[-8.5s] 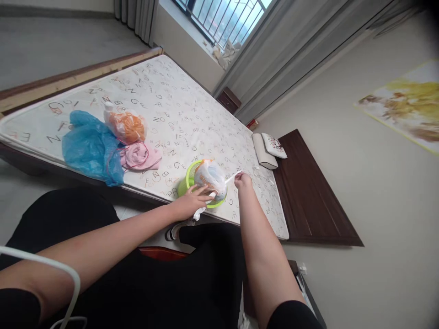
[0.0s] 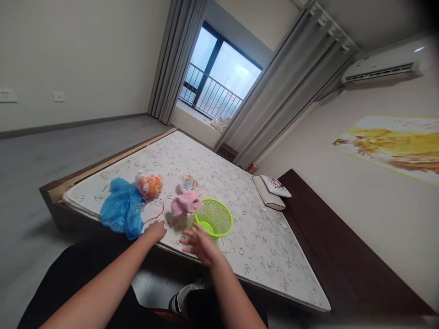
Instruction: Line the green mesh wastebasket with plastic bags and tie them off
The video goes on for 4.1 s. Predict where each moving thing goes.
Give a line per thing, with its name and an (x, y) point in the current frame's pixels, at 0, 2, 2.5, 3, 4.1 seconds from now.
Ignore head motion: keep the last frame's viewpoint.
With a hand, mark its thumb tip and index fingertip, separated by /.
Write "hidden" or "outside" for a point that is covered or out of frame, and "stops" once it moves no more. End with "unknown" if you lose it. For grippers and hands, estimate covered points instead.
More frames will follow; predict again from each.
blue plastic bag: (123, 208) (219, 223) (217, 221) (203, 221) (202, 219)
right hand: (193, 228)/(191, 224) (239, 234)/(238, 229) (246, 233)/(245, 230) (240, 235)/(239, 233) (238, 226)/(239, 222)

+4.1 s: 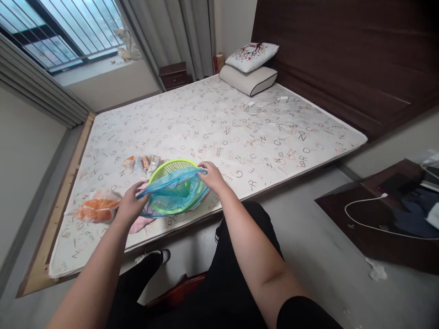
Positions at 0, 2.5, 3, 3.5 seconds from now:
green mesh wastebasket: (176, 186) (173, 202) (171, 202) (175, 202)
blue plastic bag: (175, 190) (172, 202) (169, 203) (171, 205)
right hand: (200, 172)/(198, 167) (195, 177)/(194, 178) (193, 189)/(193, 190) (190, 190)/(193, 186)

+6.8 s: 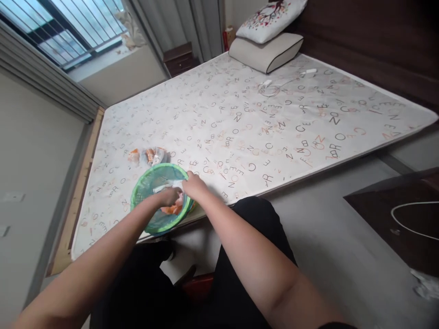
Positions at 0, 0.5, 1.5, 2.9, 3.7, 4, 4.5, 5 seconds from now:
green mesh wastebasket: (163, 198) (167, 223) (163, 229) (165, 221) (164, 217) (154, 204) stops
blue plastic bag: (160, 199) (176, 221) (174, 224) (168, 222) (169, 213) (166, 209) (164, 204) (163, 204)
clear bag with orange contents: (171, 201) (180, 212) (180, 212) (180, 212) (180, 212) hidden hidden hidden
left hand: (175, 191)/(177, 190) (131, 223)/(140, 221) (137, 238)/(141, 234) (115, 226)/(120, 227) (177, 224)/(181, 224) (193, 234)/(195, 221) (169, 212)/(164, 200) (188, 213)/(182, 197)
right hand: (183, 181)/(184, 177) (181, 190)/(178, 186) (179, 191)/(179, 185) (183, 189)/(177, 184) (185, 186)/(181, 182) (184, 183)/(186, 181) (181, 186)/(182, 187) (189, 186)/(193, 192)

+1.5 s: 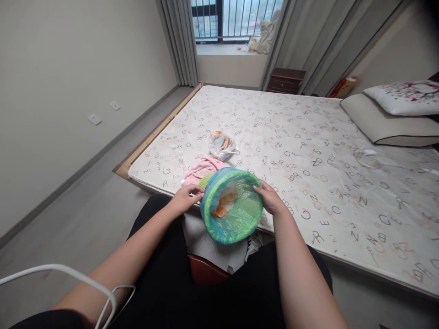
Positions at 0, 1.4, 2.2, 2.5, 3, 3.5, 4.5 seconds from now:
green mesh wastebasket: (231, 205) (232, 200) (230, 196) (230, 181) (236, 180) stops
blue plastic bag: (232, 207) (229, 201) (232, 196) (232, 191) (238, 187) stops
left hand: (204, 195)/(204, 194) (204, 176)/(203, 179) (240, 210)/(241, 212) (248, 227)/(251, 218) (242, 196)/(243, 185) (251, 208)/(253, 192) (252, 194)/(237, 175)
right hand: (251, 186)/(249, 181) (252, 186)/(247, 179) (252, 185)/(249, 179) (254, 182)/(252, 181) (255, 184)/(254, 185) (257, 188)/(260, 195) (253, 176)/(232, 175)

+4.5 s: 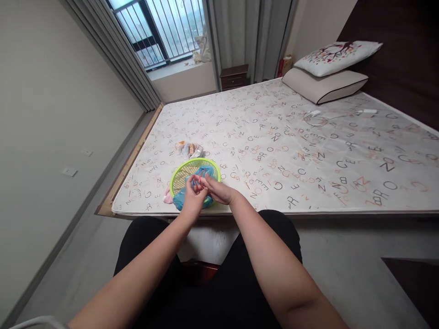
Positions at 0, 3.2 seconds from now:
right hand: (202, 172)/(189, 178) (210, 175)/(208, 173)

